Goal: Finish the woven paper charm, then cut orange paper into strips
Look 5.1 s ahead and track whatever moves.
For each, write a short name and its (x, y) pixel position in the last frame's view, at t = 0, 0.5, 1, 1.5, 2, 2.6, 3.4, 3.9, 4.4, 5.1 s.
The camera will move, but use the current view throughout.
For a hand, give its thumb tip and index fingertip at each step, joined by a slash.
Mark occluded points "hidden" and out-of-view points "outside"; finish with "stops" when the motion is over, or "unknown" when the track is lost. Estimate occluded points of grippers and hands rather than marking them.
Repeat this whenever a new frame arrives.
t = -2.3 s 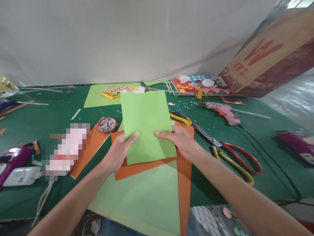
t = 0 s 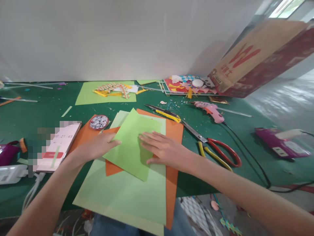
bright green paper sheet: (133, 143) (133, 143) (134, 143) (135, 143) (135, 143) (135, 143) (135, 143) (137, 121) (136, 149) (137, 156)
right hand: (145, 162)/(139, 145) (144, 177)/(139, 154) (147, 190)/(139, 163) (158, 166)/(152, 158) (153, 170)/(151, 166) (154, 156)/(157, 153) (158, 128)/(161, 129) (156, 111)/(153, 108) (141, 129)/(140, 126) (142, 124)/(140, 126)

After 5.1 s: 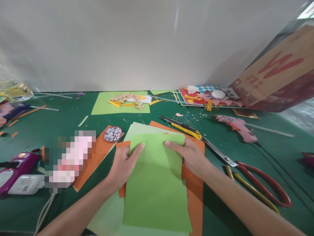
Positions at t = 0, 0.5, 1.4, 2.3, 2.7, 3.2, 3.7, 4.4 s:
bright green paper sheet: (157, 179) (159, 187) (153, 178) (147, 180) (147, 181) (149, 182) (150, 182) (148, 178)
left hand: (143, 144)/(129, 158) (139, 140)/(123, 155) (133, 133)/(120, 147) (168, 172)/(167, 158) (169, 174)/(169, 165) (184, 233)/(185, 215) outside (171, 164)/(167, 147)
right hand: (163, 143)/(159, 142) (162, 147)/(161, 149) (168, 135)/(171, 144) (166, 140)/(165, 146) (167, 138)/(164, 145) (167, 139)/(166, 145) (167, 139)/(166, 144) (170, 132)/(169, 140)

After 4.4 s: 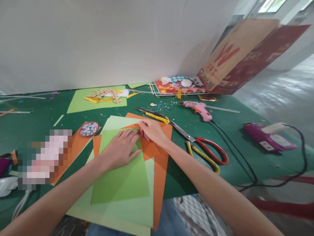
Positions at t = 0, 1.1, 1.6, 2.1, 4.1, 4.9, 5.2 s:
bright green paper sheet: (121, 165) (120, 164) (134, 142) (129, 142) (131, 151) stops
left hand: (140, 149)/(139, 136) (133, 136)/(128, 123) (111, 114)/(110, 118) (118, 121)/(121, 122) (94, 114)/(111, 127) (100, 115)/(99, 133) (107, 118)/(98, 133)
right hand: (139, 122)/(139, 130) (136, 129)/(137, 129) (135, 125)/(136, 124) (134, 126)/(134, 124) (134, 127)/(134, 126) (134, 126)/(135, 125) (135, 124)/(136, 124)

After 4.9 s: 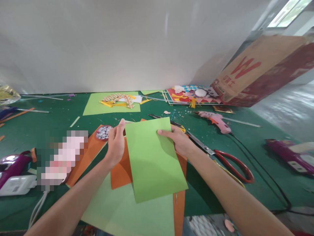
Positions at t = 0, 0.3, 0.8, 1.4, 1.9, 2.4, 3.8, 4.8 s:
bright green paper sheet: (154, 158) (155, 158) (155, 159) (153, 157) (151, 156) (151, 156) (148, 139) (152, 146)
left hand: (125, 119)/(121, 137) (131, 122)/(120, 136) (131, 122)/(120, 136) (142, 126)/(124, 138) (140, 125)/(121, 137) (140, 124)/(121, 137) (141, 124)/(138, 118) (147, 130)/(147, 128)
right hand: (156, 132)/(155, 131) (157, 130)/(156, 130) (156, 131)/(156, 129) (158, 127)/(157, 129) (163, 120)/(160, 127) (166, 119)/(164, 126) (158, 128)/(157, 128) (158, 129)/(157, 127)

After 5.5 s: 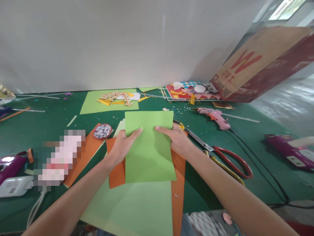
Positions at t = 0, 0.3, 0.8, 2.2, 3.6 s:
bright green paper sheet: (150, 146) (149, 150) (151, 157) (151, 156) (152, 155)
left hand: (145, 130)/(145, 129) (147, 133)/(146, 135) (142, 127)/(135, 139) (145, 129)/(145, 136) (147, 132)/(147, 136)

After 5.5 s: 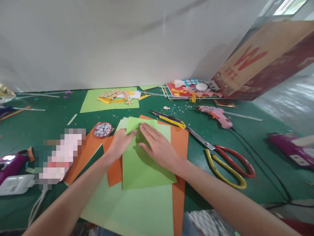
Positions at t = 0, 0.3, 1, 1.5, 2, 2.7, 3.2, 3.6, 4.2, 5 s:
right hand: (139, 141)/(138, 126) (136, 146)/(137, 131) (150, 134)/(149, 125) (150, 135)/(149, 125) (159, 140)/(151, 128) (167, 160)/(157, 141) (171, 179)/(159, 145) (171, 175)/(164, 155) (168, 163)/(168, 155) (161, 146)/(161, 143)

